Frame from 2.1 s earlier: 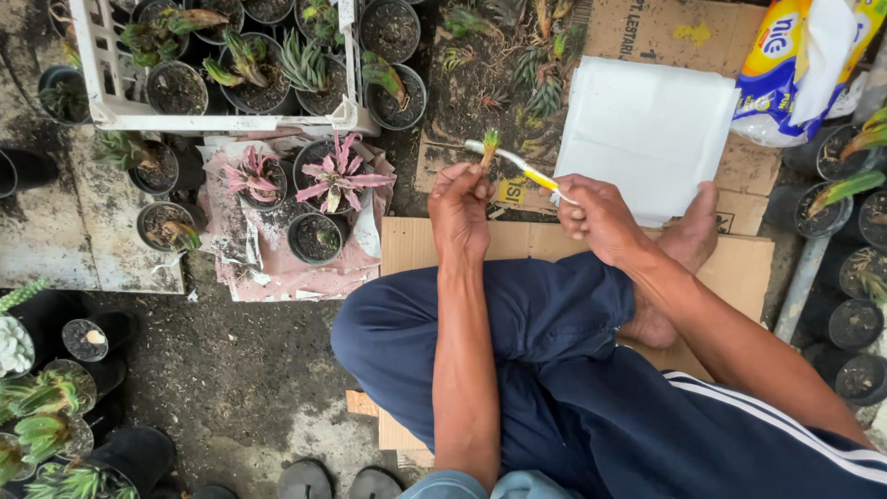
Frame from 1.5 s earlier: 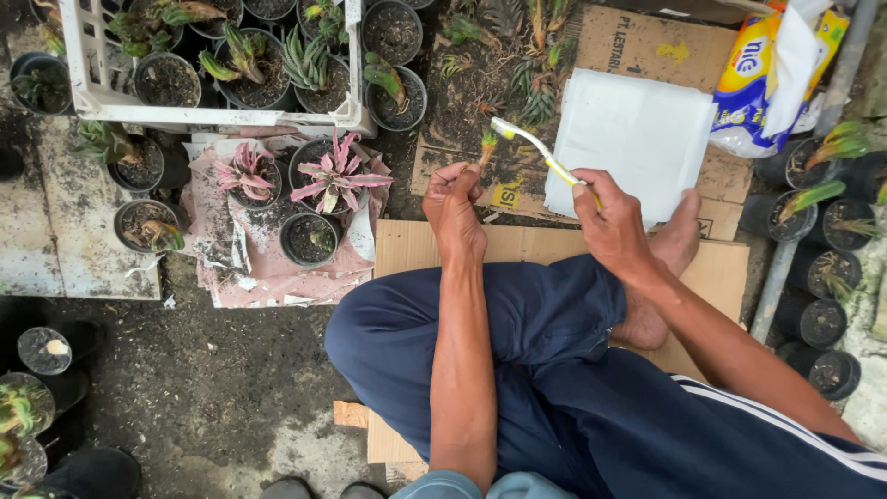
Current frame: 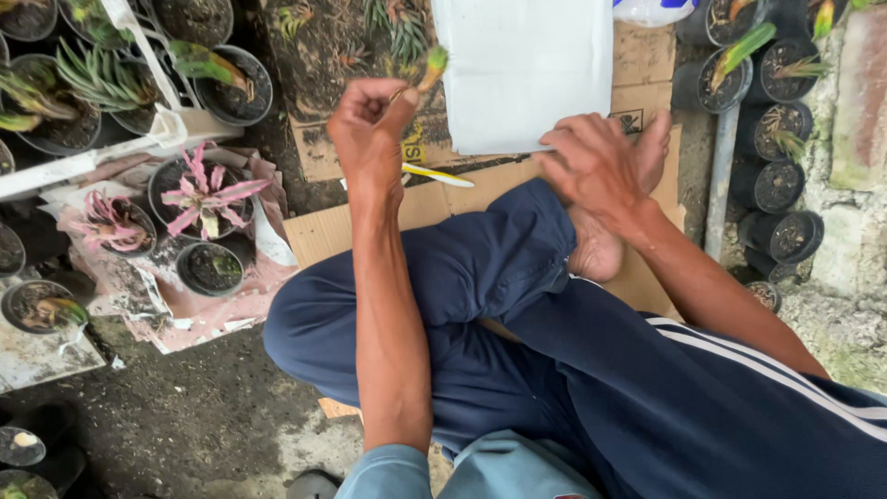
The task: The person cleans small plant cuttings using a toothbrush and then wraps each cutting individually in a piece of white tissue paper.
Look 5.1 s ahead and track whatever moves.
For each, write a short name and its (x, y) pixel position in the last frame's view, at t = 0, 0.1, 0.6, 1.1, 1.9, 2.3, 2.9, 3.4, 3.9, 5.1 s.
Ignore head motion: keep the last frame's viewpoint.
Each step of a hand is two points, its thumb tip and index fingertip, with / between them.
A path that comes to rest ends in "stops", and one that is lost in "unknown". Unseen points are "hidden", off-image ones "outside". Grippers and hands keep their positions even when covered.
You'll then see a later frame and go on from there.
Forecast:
small green plant cutting: (431, 73) (455, 86) (501, 104) (482, 94) (511, 110) (525, 117) stops
left hand: (413, 92)/(403, 90) (437, 103)/(427, 98) (480, 111)/(474, 112) (465, 103)/(461, 95) (493, 114)/(488, 114) (507, 119)/(507, 115) (508, 120)/(507, 114) (507, 122)/(504, 116) (509, 120)/(505, 115) (497, 127)/(506, 121)
right hand: (541, 157)/(550, 140) (527, 163)/(529, 150) (530, 160)/(534, 141) (515, 160)/(515, 148) (517, 145)/(516, 150) (527, 138)/(526, 143) (533, 137)/(531, 120) (548, 156)/(557, 127) (547, 136)/(550, 137) (551, 135)/(557, 135)

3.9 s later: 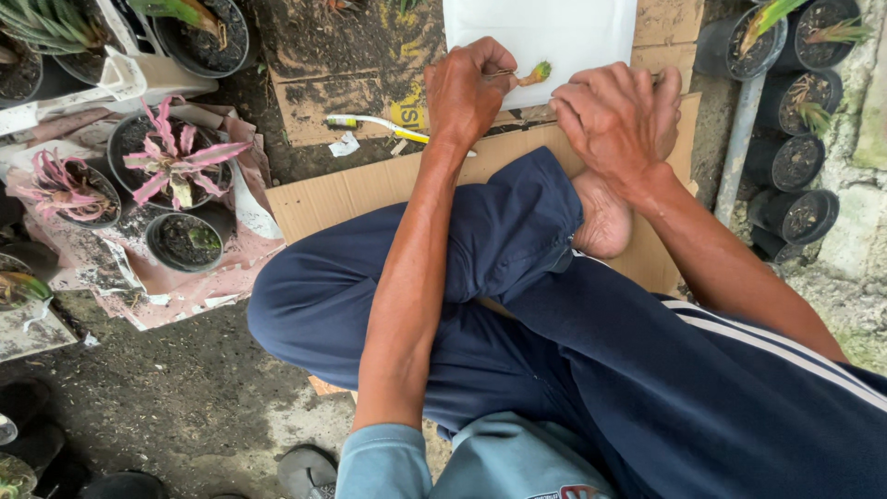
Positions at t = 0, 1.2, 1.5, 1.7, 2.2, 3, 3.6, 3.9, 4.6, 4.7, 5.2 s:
left hand: (514, 80)/(510, 73) (500, 88)/(511, 80) (503, 77)/(512, 77) (509, 74)/(516, 69) (523, 72)/(527, 67) (518, 78)/(524, 80) (513, 89)/(524, 72) (499, 102)/(522, 70) (488, 96)/(502, 76) stops
right hand: (557, 98)/(559, 100) (561, 98)/(567, 97) (566, 97)/(567, 97) (559, 98)/(566, 100) (561, 96)/(564, 103) (557, 101)/(568, 100) (560, 96)/(565, 93) (564, 94)/(566, 93) (549, 117)/(556, 116) (539, 112)/(545, 117) (536, 97)/(538, 124)

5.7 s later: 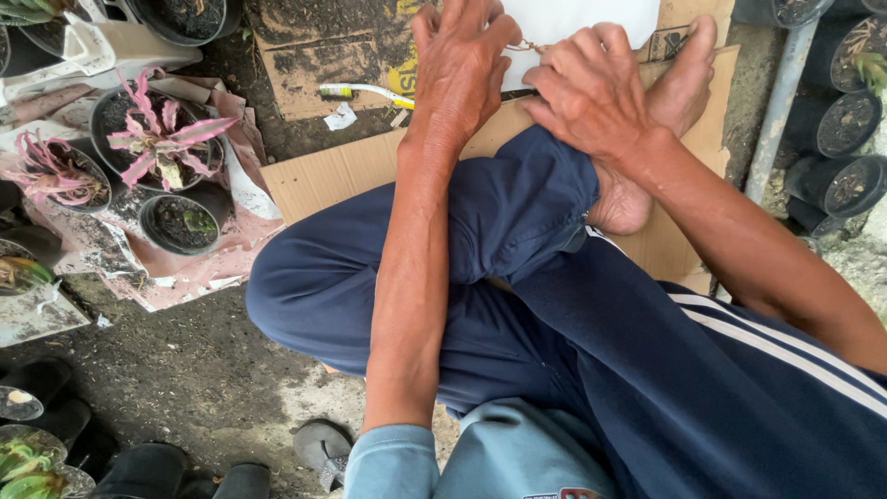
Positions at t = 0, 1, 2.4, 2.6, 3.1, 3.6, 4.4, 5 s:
small green plant cutting: (543, 49) hidden (565, 30) (565, 30) (565, 30) hidden hidden hidden
white tissue sheet: (553, 12) (553, 12) (553, 12) (553, 12) outside outside outside outside
left hand: (491, 72)/(508, 47) (521, 83)/(517, 48) (516, 58)/(519, 42) (522, 67)/outside (539, 62)/(541, 28) (544, 24)/(537, 25) (528, 22)/(532, 13) (529, 14)/(537, 5)
right hand: (515, 99)/(533, 75) (539, 40)/(554, 54) (602, 42)/(600, 37) (600, 38)/(598, 29) (597, 28)/(596, 19) outside (555, 43)/(558, 11) (556, 34)/(557, 6)

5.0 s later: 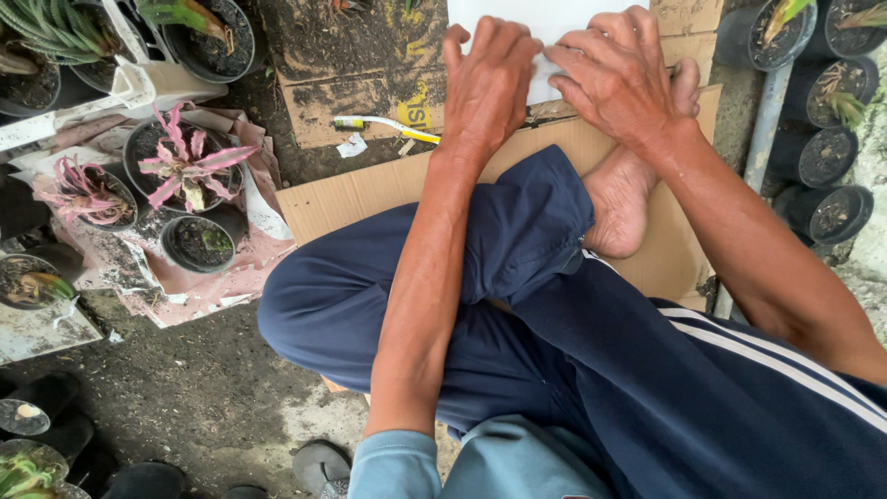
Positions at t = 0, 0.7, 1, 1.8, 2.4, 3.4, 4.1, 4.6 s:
white tissue sheet: (545, 42) (547, 27) (550, 20) (555, 15) (559, 7) (560, 1) outside outside
left hand: (526, 59)/(533, 52) (509, 70)/(536, 46) (507, 68)/(539, 32) (524, 38)/(542, 18) (525, 36)/outside (500, 28)/outside (544, 45)/(536, 25) (524, 54)/(535, 27)
right hand: (551, 75)/(551, 52) (560, 68)/(555, 18) (562, 61)/(559, 10) (564, 56)/(567, 24) (561, 57)/(568, 7) (565, 33)/(565, 17) (585, 12)/outside (573, 86)/(576, 65)

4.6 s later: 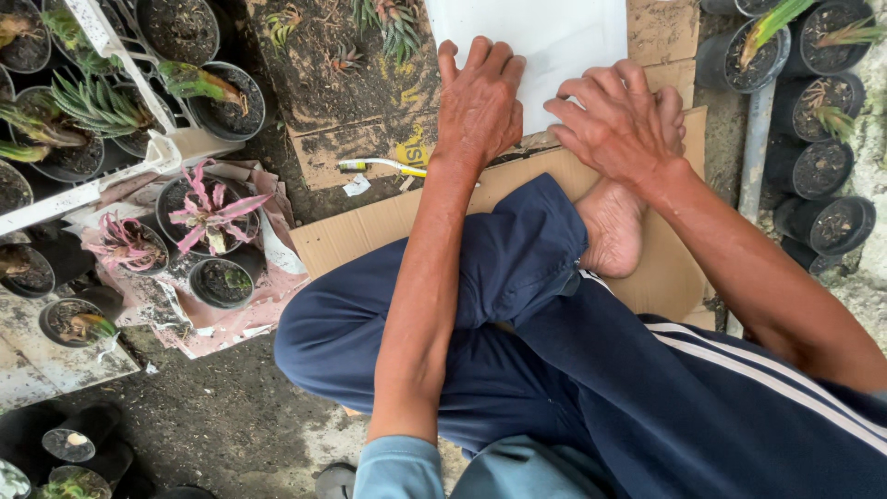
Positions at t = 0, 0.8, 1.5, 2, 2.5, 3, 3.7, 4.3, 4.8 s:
white tissue sheet: (538, 58) (541, 63) (536, 61) (526, 61) (518, 63) (519, 59) (533, 52) (528, 43) (528, 35)
left hand: (505, 99)/(513, 75) (510, 93)/(517, 75) (499, 99)/(520, 69) (509, 117)/(504, 68) (513, 135)/(516, 137) (538, 137)/(516, 136) (484, 74)/(506, 67) (492, 61)/(504, 57) (485, 64)/(510, 12)
right hand: (554, 124)/(553, 106) (564, 96)/(579, 89) (548, 90)/(545, 47) (545, 85)/(545, 57) (549, 81)/(546, 57) (550, 77)/(551, 55) (554, 60)/(553, 45) (548, 66)/(539, 36) (547, 51)/(544, 32)

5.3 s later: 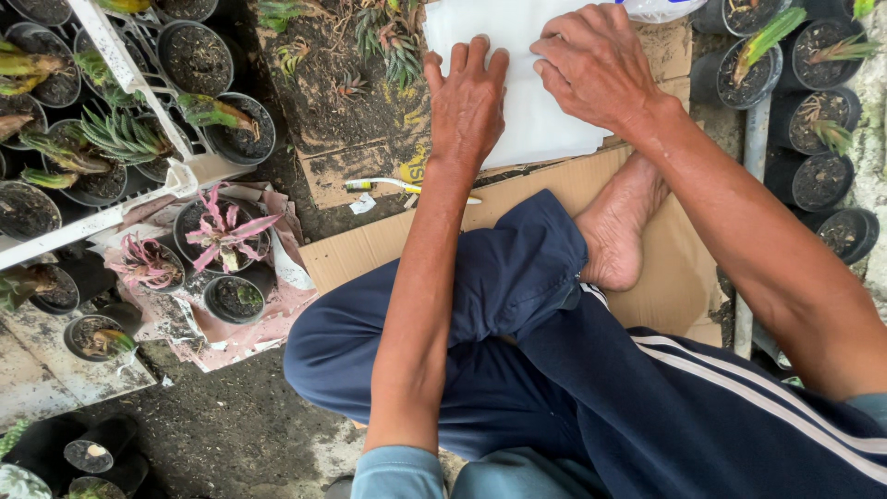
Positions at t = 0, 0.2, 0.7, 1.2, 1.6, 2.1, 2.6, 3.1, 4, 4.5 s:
white tissue sheet: (521, 60) (523, 57) (519, 50) (519, 41) (526, 31) (525, 24) (527, 17) (530, 3) outside (505, 32)
left hand: (494, 88)/(498, 60) (490, 84)/(498, 62) (495, 83)/(498, 53) (495, 79)/(496, 46) (477, 76)/(506, 25) (477, 71)/(506, 19) (489, 60)/(509, 22) (495, 40)/(513, 23) (521, 6)/outside (509, 59)/(506, 57)
right hand: (538, 60)/(539, 50) (539, 69)/(541, 36) (538, 57)/(537, 47) (540, 49)/(535, 37) (543, 46)/(541, 21) (536, 49)/(539, 23) (535, 43)/(534, 11) (547, 40)/(543, 5) (535, 106)/(539, 81) (556, 70)/(552, 53)

